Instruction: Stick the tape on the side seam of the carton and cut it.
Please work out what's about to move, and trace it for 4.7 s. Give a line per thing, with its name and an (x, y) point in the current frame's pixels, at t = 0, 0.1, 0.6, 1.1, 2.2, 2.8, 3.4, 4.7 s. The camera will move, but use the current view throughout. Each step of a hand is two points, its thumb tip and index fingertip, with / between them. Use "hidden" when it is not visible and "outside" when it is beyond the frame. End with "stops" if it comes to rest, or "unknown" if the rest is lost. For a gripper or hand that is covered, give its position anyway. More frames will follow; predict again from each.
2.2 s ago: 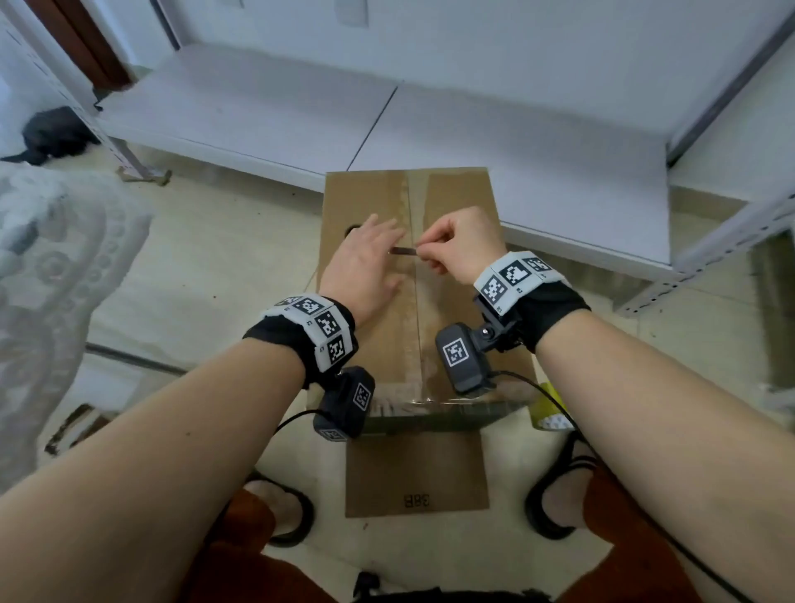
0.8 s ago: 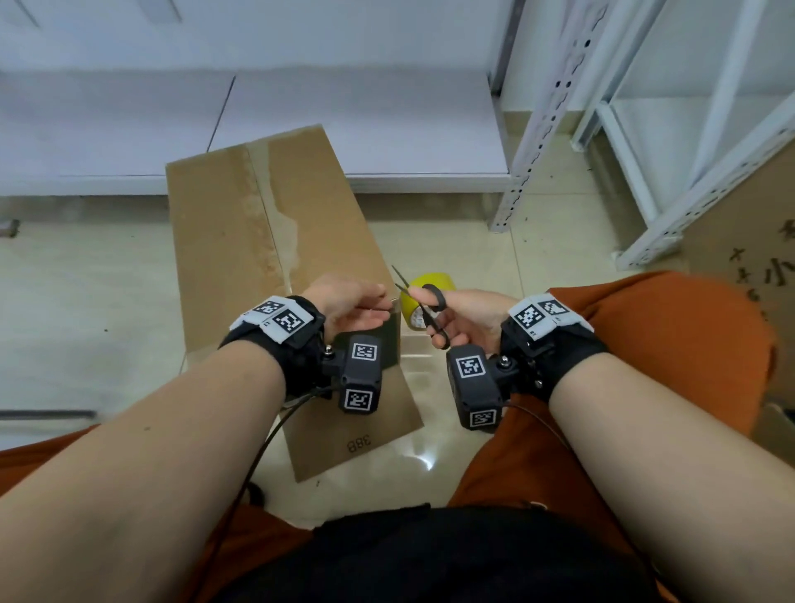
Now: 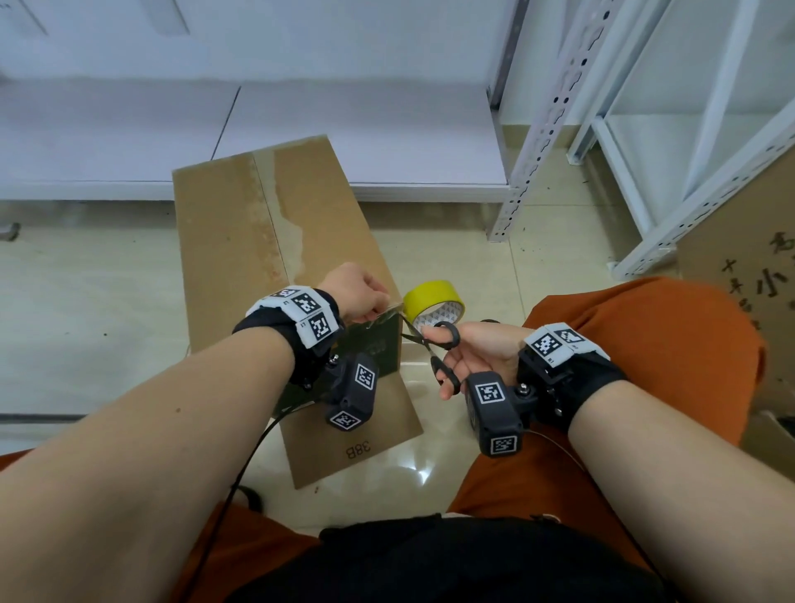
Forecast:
black-handled scissors: (431, 346) (433, 345) (439, 338) (431, 341) (431, 338) (428, 340) (445, 344) (345, 260)
yellow tape roll: (432, 306) (432, 306) (432, 306) (435, 300) (438, 290) (440, 287) (446, 272) (251, 260)
left hand: (386, 301)/(389, 300) (385, 301)/(389, 300) (384, 301)/(387, 301) (407, 294)/(410, 275) (435, 300)/(417, 270) (439, 295)/(423, 269) (439, 281)/(420, 259) (300, 275)/(298, 269)
right hand: (415, 338)/(438, 377) (413, 340)/(437, 373) (424, 326)/(442, 367) (414, 326)/(431, 368) (413, 332)/(433, 355) (407, 330)/(431, 363) (425, 343)/(444, 365) (393, 254)/(395, 270)

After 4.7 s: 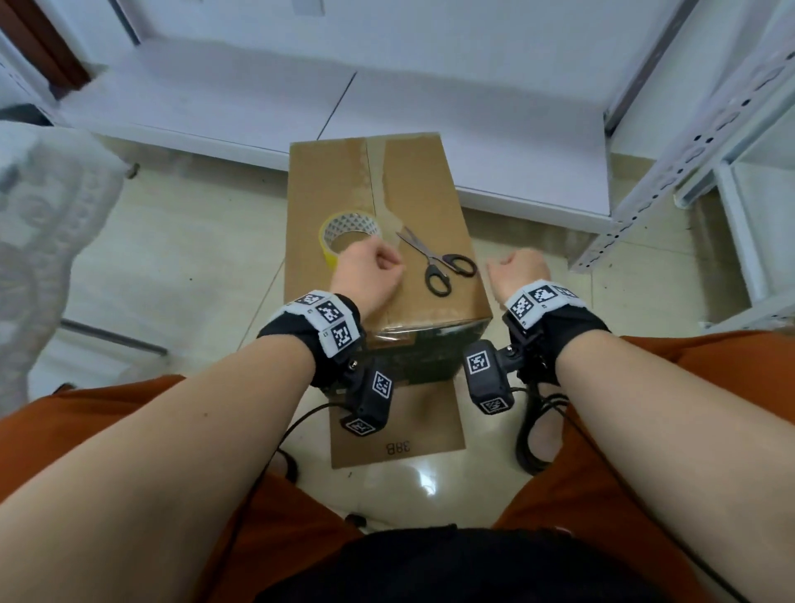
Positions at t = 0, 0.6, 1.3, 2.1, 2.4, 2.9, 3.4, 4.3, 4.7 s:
left hand: (399, 268)/(399, 261) (442, 317)/(443, 312) (428, 333)/(435, 317) (406, 332)/(408, 315) (361, 340)/(359, 323) (305, 349)/(296, 327) (281, 360)/(262, 350) (286, 358)/(280, 333) (346, 291)/(323, 207)
right hand: (492, 266)/(492, 282) (498, 295)/(498, 300) (478, 329)/(490, 317) (418, 321)/(424, 309) (421, 327)/(426, 318) (368, 332)/(371, 323) (377, 339)/(376, 322) (373, 338)/(381, 323) (418, 279)/(434, 256)

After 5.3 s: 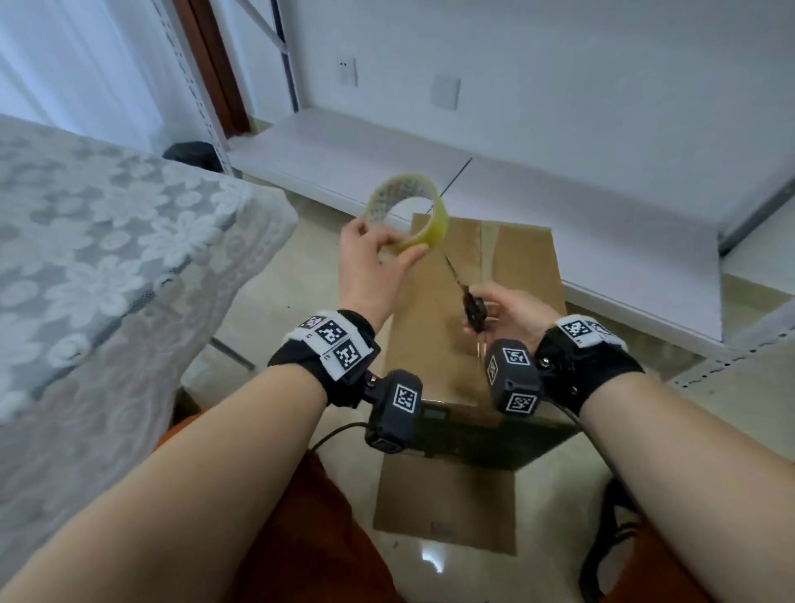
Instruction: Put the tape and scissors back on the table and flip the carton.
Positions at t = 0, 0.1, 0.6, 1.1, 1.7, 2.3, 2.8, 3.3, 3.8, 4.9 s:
black-handled scissors: (468, 297) (429, 271) (238, 177) (214, 209) stops
yellow tape roll: (406, 214) (370, 186) (108, 183) (95, 226) stops
brown cardboard carton: (478, 342) (478, 342) (478, 342) (478, 342) (482, 332) (447, 319) (412, 318) (405, 326) (394, 330) (374, 342)
left hand: (423, 246)/(411, 248) (387, 223)/(374, 223) (144, 195)/(133, 202) (163, 195)/(126, 160) (414, 332)/(386, 349) (372, 292)/(376, 328) (339, 333)/(333, 360) (419, 307)/(384, 323) (417, 335)/(388, 282) (386, 338)/(366, 267)
right hand: (464, 292)/(463, 303) (425, 266)/(425, 272) (222, 186)/(253, 181) (235, 201)/(261, 208) (533, 343)/(575, 353) (537, 316)/(542, 339) (497, 272)/(487, 292) (475, 330)/(453, 320) (467, 362)/(468, 360) (446, 396)/(455, 419)

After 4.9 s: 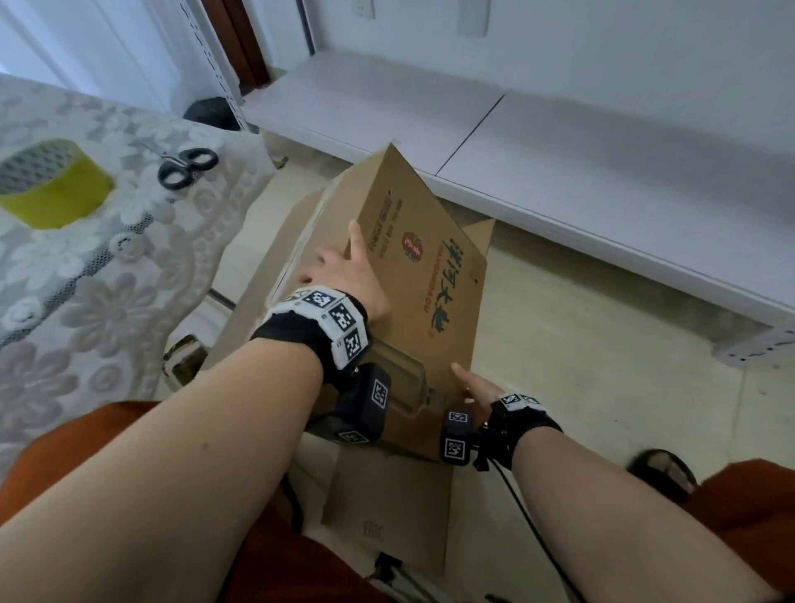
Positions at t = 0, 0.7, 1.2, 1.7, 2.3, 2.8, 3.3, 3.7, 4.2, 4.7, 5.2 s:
brown cardboard carton: (373, 305) (384, 332) (398, 345) (387, 346) (411, 340) (412, 349) (455, 316) (498, 352) (469, 338) (455, 305) (430, 298)
left hand: (375, 301)/(352, 223) (355, 290)/(287, 232) (377, 327)/(324, 275) (457, 375)/(444, 300) (453, 378)/(453, 305) (468, 446)/(500, 319) (416, 350)/(448, 265) (402, 297)/(377, 308) (368, 237)/(376, 262) (398, 286)/(381, 294) (327, 268)/(326, 246)
right hand: (445, 364)/(458, 388) (457, 360)/(460, 381) (479, 353)/(486, 383) (488, 350)/(498, 382) (520, 376)/(521, 388) (542, 347)/(534, 348) (546, 216)/(539, 219) (528, 184)/(522, 177) (503, 269)/(465, 242) (506, 294)/(504, 286) (431, 283)/(448, 286)

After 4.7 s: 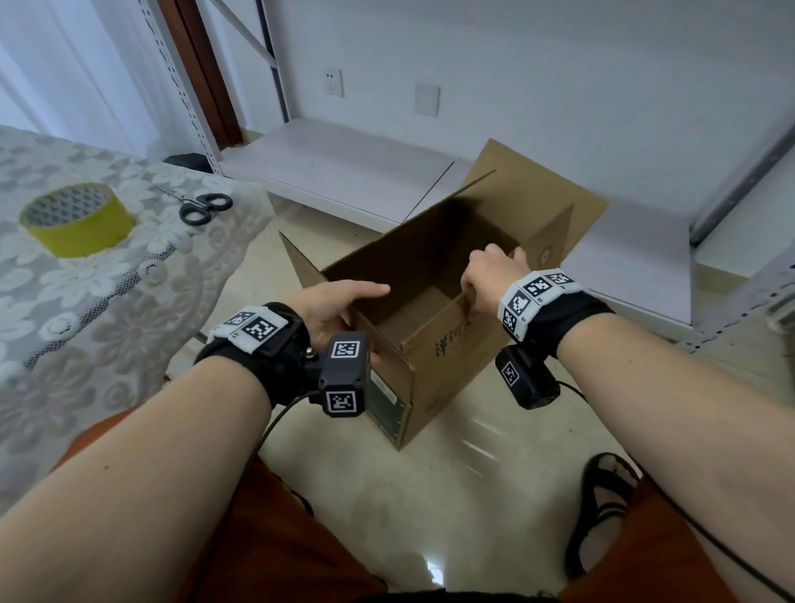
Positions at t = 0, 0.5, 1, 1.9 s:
brown cardboard carton: (441, 305) (424, 302) (470, 305) (470, 287)
left hand: (390, 300)/(373, 311) (328, 289)/(323, 274) (335, 261)/(342, 246) (350, 256)/(335, 232)
right hand: (472, 310)/(470, 302) (414, 301)/(428, 302) (419, 294)/(421, 290) (419, 282)/(418, 274)

